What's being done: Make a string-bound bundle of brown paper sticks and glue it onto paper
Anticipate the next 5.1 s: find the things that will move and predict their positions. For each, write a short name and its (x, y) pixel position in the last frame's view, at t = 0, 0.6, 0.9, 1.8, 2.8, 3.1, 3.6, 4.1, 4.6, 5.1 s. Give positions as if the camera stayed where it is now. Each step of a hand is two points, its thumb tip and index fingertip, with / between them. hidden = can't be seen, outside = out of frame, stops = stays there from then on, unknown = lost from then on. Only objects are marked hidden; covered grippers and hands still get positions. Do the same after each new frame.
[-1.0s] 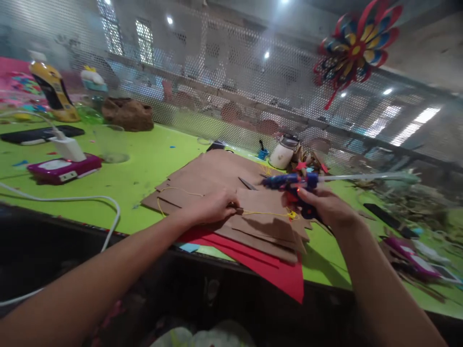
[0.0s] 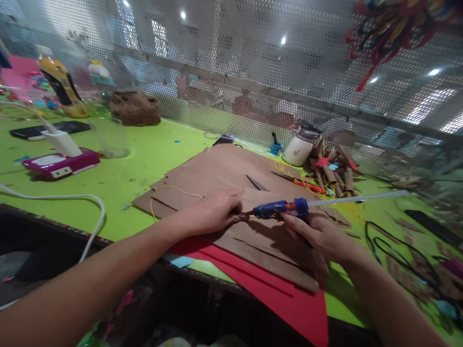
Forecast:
right hand: (284, 218)/(299, 239) (284, 221)/(295, 238) (285, 218)/(288, 232) (284, 216)/(297, 237) (286, 220)/(293, 237) (287, 217)/(298, 236) (283, 219)/(290, 236) (284, 222)/(291, 239) (287, 221)/(300, 240) (291, 216)/(302, 236)

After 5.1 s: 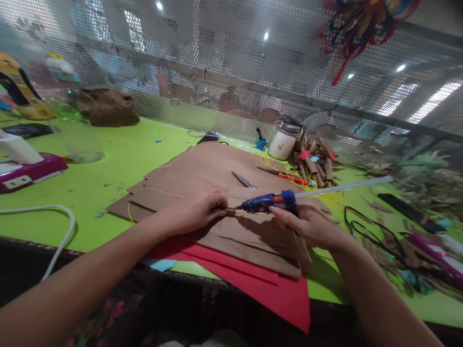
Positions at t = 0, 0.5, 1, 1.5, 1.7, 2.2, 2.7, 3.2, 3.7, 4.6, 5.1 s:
yellow string: (149, 189) (148, 189) (145, 192) (145, 191) (145, 192) (144, 191) (141, 193) (138, 194) stops
right hand: (271, 210)/(283, 228) (278, 210)/(275, 223) (270, 212)/(277, 227) (269, 211)/(279, 229) (269, 213)/(278, 230) (273, 211)/(281, 228) (273, 207)/(282, 226) (271, 213)/(266, 215) (271, 214)/(270, 224) (269, 212)/(275, 224) (270, 215)/(270, 223)

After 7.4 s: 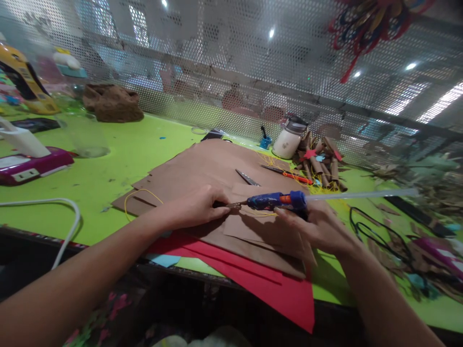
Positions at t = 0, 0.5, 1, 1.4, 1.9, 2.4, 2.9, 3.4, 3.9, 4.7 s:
blue hot glue gun: (281, 201) (280, 201) (289, 193) (304, 180) (301, 187) (282, 161) (296, 171) (296, 177) (299, 180) (299, 180)
bundle of brown paper sticks: (233, 206) (233, 206) (233, 205) (233, 202) (232, 198) (231, 210) (230, 209) (233, 210) (235, 208) (228, 215)
small brown paper sheet: (257, 223) (257, 223) (257, 223) (257, 223) (257, 223) (257, 223) (257, 223) (257, 223) (257, 223) (251, 211)
left hand: (232, 210)/(231, 216) (233, 210)/(230, 217) (234, 209)/(234, 213) (234, 206)/(236, 205) (232, 203)/(238, 200) (231, 207)/(235, 211) (233, 208)/(233, 213) (237, 212)/(238, 217) (235, 209)/(234, 212) (226, 213)/(226, 217)
right hand: (278, 211)/(278, 216) (278, 210)/(275, 214) (285, 200)/(283, 205) (291, 188)/(299, 189) (299, 202)/(300, 194) (284, 173)/(281, 169) (307, 180)/(299, 175) (302, 181)/(296, 175) (257, 228)/(258, 229) (248, 230)/(251, 234)

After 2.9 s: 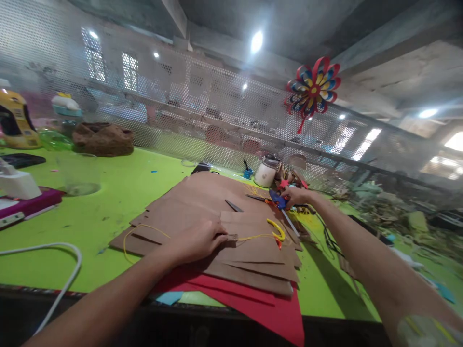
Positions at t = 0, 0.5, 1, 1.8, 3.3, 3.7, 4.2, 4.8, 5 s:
yellow string: (142, 225) (148, 225) (149, 226) (146, 225) (149, 225) stops
left hand: (232, 237)/(231, 242) (236, 240)/(235, 245) (233, 238)/(231, 241) (225, 243)/(224, 247) (225, 244)/(229, 245) (232, 245)/(229, 244) stops
right hand: (287, 207)/(281, 202) (284, 208)/(278, 203) (254, 253)/(254, 254) (245, 257)/(247, 261) (249, 238)/(244, 237) (268, 245)/(263, 240) (243, 241)/(230, 229) (263, 245)/(247, 236) (272, 244)/(259, 236)

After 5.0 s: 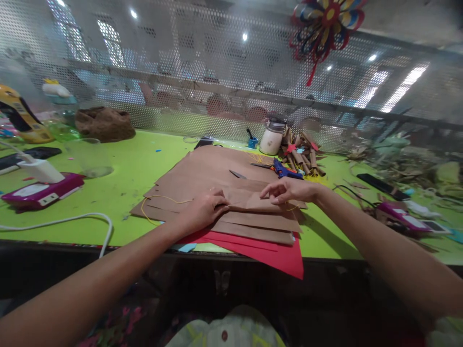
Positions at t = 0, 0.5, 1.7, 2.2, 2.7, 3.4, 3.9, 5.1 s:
small brown paper sheet: (248, 200) (241, 199) (239, 200) (242, 201) (242, 201) (240, 200) (239, 203) (242, 204)
right hand: (271, 204)/(259, 199) (244, 208)/(248, 212) (246, 203)/(245, 207) (245, 188)/(243, 181) (236, 187)/(231, 188) (240, 211)/(241, 215) (246, 213)/(245, 218) (257, 212)/(254, 210)

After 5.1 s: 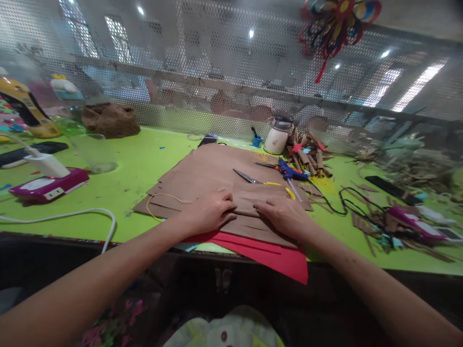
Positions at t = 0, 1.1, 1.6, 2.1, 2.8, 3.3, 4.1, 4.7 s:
small brown paper sheet: (246, 203) (248, 199) (257, 197) (249, 197) (246, 207) (243, 209) (247, 216) (250, 223)
left hand: (237, 214)/(235, 214) (236, 204)/(235, 207) (236, 200)/(230, 206) (238, 203)/(233, 204) (238, 213)/(233, 219) (232, 214)/(231, 217) (235, 212)/(229, 218) (233, 216)/(232, 220)
right hand: (261, 213)/(258, 210) (262, 206)/(263, 211) (306, 190)/(301, 192) (262, 207)/(259, 209) (263, 221)/(260, 223) (257, 217)/(254, 221) (264, 220)/(260, 222) (270, 226)/(263, 225)

